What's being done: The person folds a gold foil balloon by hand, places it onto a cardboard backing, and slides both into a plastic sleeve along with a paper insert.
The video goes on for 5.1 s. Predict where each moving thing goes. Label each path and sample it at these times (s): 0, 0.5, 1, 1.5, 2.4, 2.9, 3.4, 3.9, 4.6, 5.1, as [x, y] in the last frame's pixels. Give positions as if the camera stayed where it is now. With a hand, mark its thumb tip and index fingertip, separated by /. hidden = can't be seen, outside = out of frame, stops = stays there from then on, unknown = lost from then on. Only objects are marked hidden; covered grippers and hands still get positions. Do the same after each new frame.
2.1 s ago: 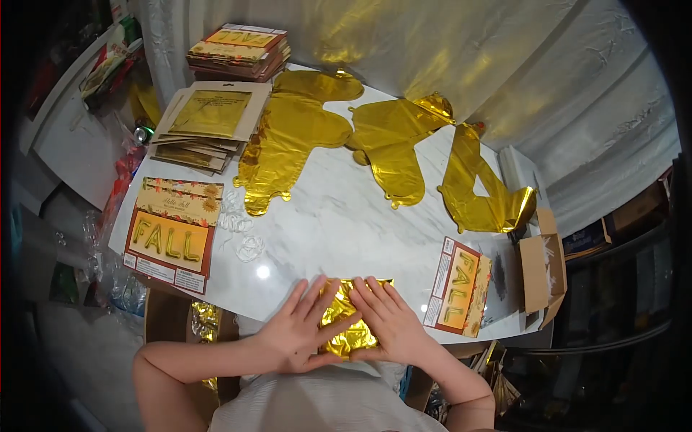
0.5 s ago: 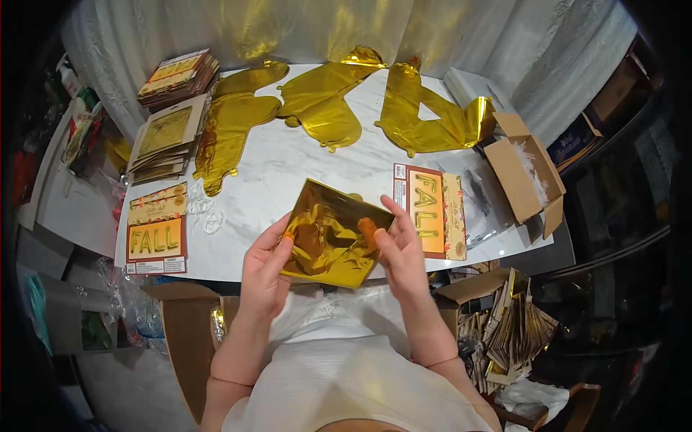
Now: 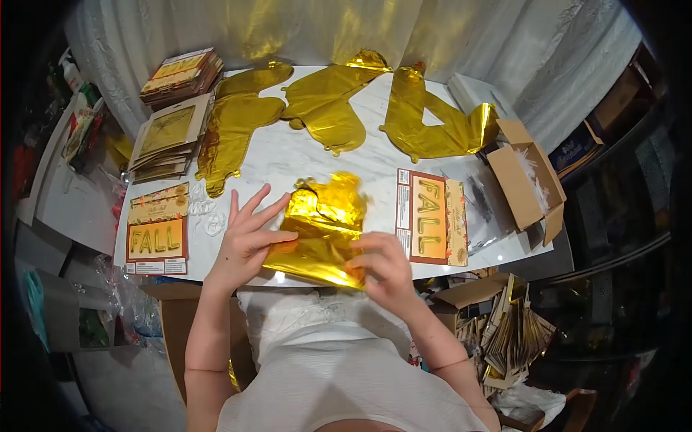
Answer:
folded gold foil balloon: [321, 238] [317, 238] [317, 237] [336, 203] [323, 204] [323, 200] [337, 212] stops
FALL printed cardboard backing card: [431, 217] [433, 222] [434, 221] [301, 254] [300, 261] [302, 258] [300, 260] stops
left hand: [272, 240]/[294, 235] [271, 305]/[296, 295] [294, 292]/[308, 285] [274, 303]/[283, 293] [314, 277]/[316, 243] stops
right hand: [357, 272]/[352, 262] [399, 290]/[412, 243] [445, 288]/[443, 272] [337, 323]/[319, 291] [330, 216]/[317, 203] [328, 215]/[318, 204] [322, 191]/[318, 166] [318, 206]/[318, 186] [322, 202]/[323, 194] [310, 215]/[311, 209]

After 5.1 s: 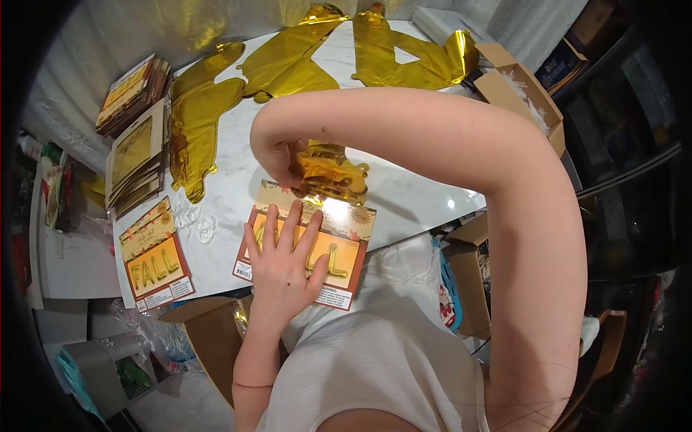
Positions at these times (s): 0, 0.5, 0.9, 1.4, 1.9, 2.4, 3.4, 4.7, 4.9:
folded gold foil balloon: [329, 176] [325, 215] [320, 232] [311, 237] [307, 239] [305, 244] [311, 243] [337, 243] [341, 235]
FALL printed cardboard backing card: [305, 244] [307, 247] [307, 247] [299, 244] [298, 248] [243, 359] [269, 169] stops
left hand: [321, 257]/[316, 215] [321, 258]/[298, 217] [321, 264]/[298, 219] [321, 263]/[300, 224] [333, 301]/[337, 290] [217, 380]/[215, 387] [319, 274]/[324, 255] [276, 226]/[280, 206] [288, 217]/[295, 212]
right hand: [301, 188]/[301, 182] [242, 215]/[296, 207] [240, 197]/[295, 205] [302, 222]/[273, 189] [300, 227]/[270, 199] [300, 235]/[270, 202] [304, 228]/[277, 201] [371, 214]/[359, 214] [374, 200]/[363, 202]

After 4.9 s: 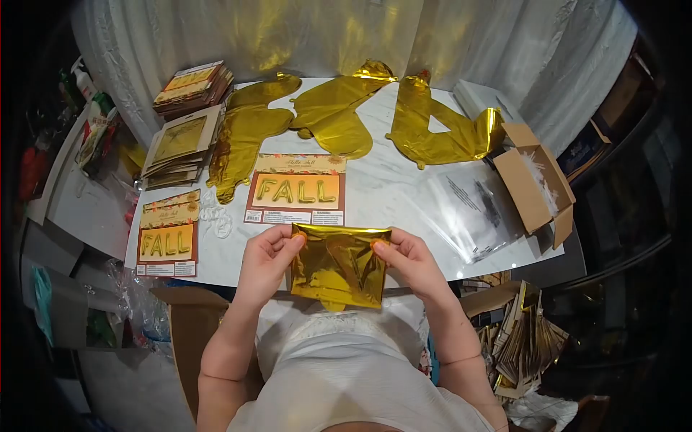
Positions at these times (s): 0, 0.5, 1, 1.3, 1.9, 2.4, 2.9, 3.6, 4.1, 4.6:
folded gold foil balloon: [338, 266] [402, 258] [473, 256] [502, 258] [482, 250] [482, 252] [389, 251] [343, 252] [341, 250] [352, 249]
FALL printed cardboard backing card: [296, 190] [292, 189] [338, 263] [309, 201] [336, 244] stops
small coil of white ribbon: [222, 227] [222, 227] [222, 227] [222, 227] [222, 227] [220, 234] [327, 249] hidden hidden hidden
left hand: [299, 238]/[306, 237] [321, 259]/[312, 214] [335, 316]/[347, 295] [273, 248]/[226, 222] [314, 285]/[313, 266] [231, 232]/[227, 230] [298, 254]/[302, 236] [336, 263]/[328, 218] [340, 265]/[329, 220] [350, 273]/[346, 224]
right hand: [374, 243]/[365, 243] [432, 251]/[430, 238] [501, 264]/[498, 249] [520, 268]/[516, 245] [502, 260]/[498, 250] [503, 261]/[502, 252] [418, 248]/[416, 250] [358, 235]/[361, 214] [366, 242]/[361, 212] [372, 237]/[374, 210]

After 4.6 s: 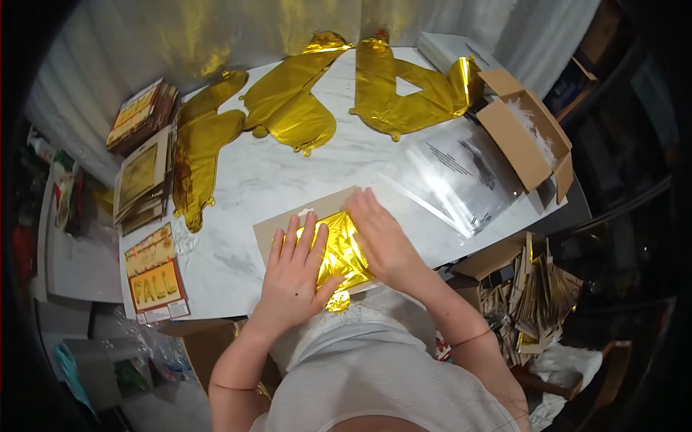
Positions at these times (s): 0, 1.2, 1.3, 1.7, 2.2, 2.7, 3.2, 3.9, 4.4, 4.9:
folded gold foil balloon: [335, 253] [335, 249] [335, 250] [334, 249] [333, 251] [334, 250] [329, 247] [320, 246] [320, 246] [327, 248]
left hand: [339, 278]/[322, 227] [346, 276]/[338, 227] [346, 277]/[339, 226] [348, 276]/[336, 225] [347, 290]/[335, 230] [334, 289]/[333, 230] [315, 286]/[320, 226] [305, 282]/[321, 252] [300, 273]/[315, 250] [327, 279]/[333, 232]
right hand: [354, 235]/[350, 204] [365, 238]/[351, 217] [362, 236]/[352, 216] [355, 239]/[343, 217] [371, 244]/[359, 227] [371, 300]/[348, 282] [341, 289]/[340, 282] [327, 268]/[331, 260] [319, 284]/[324, 275] [328, 285]/[329, 273]

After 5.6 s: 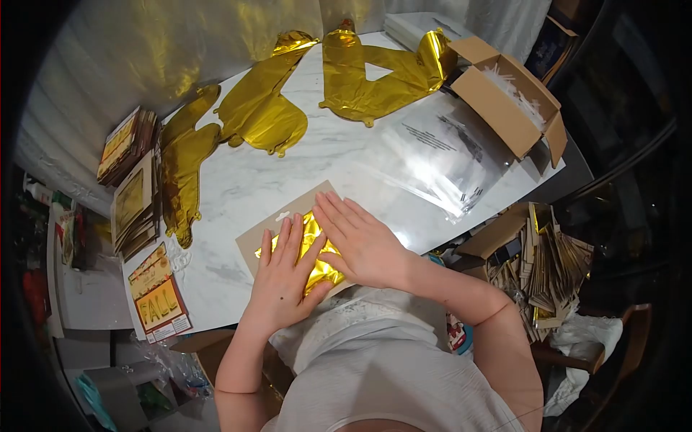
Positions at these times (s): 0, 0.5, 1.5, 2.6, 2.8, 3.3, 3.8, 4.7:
folded gold foil balloon: [306, 251] [296, 275] [287, 293] stops
FALL printed cardboard backing card: [306, 247] [296, 269] [287, 282] stops
left hand: [330, 283]/[322, 235] [321, 304]/[309, 265] [290, 313]/[300, 279] [290, 323]/[301, 281] [288, 322]/[307, 283] [287, 326]/[307, 283] [291, 326]/[299, 280] [287, 320]/[289, 275]
right hand: [322, 255]/[319, 208] [320, 278]/[318, 229] [386, 219]/[385, 189] [354, 286]/[327, 285] [356, 289]/[325, 290] [337, 281]/[316, 280] [323, 276]/[307, 278] [325, 269]/[331, 256]

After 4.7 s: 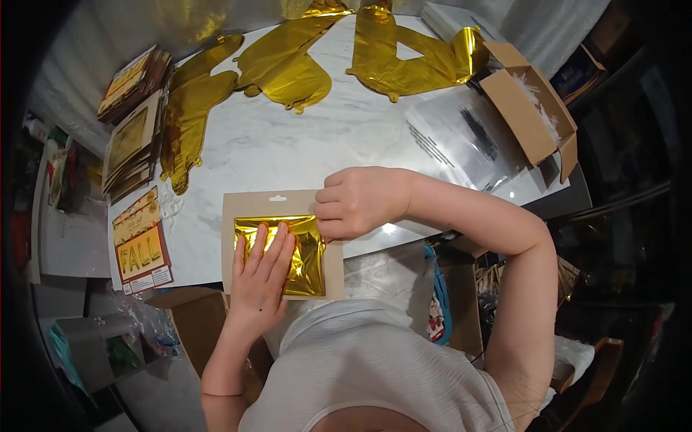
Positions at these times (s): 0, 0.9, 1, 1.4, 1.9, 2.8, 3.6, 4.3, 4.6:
right hand: [329, 235]/[338, 222] [319, 256]/[321, 253] [316, 254]/[317, 251] [315, 257]/[312, 254] [329, 227]/[320, 220] [320, 256]/[316, 251] [336, 240]/[319, 241] [329, 241]/[328, 237] [320, 242]/[321, 233]

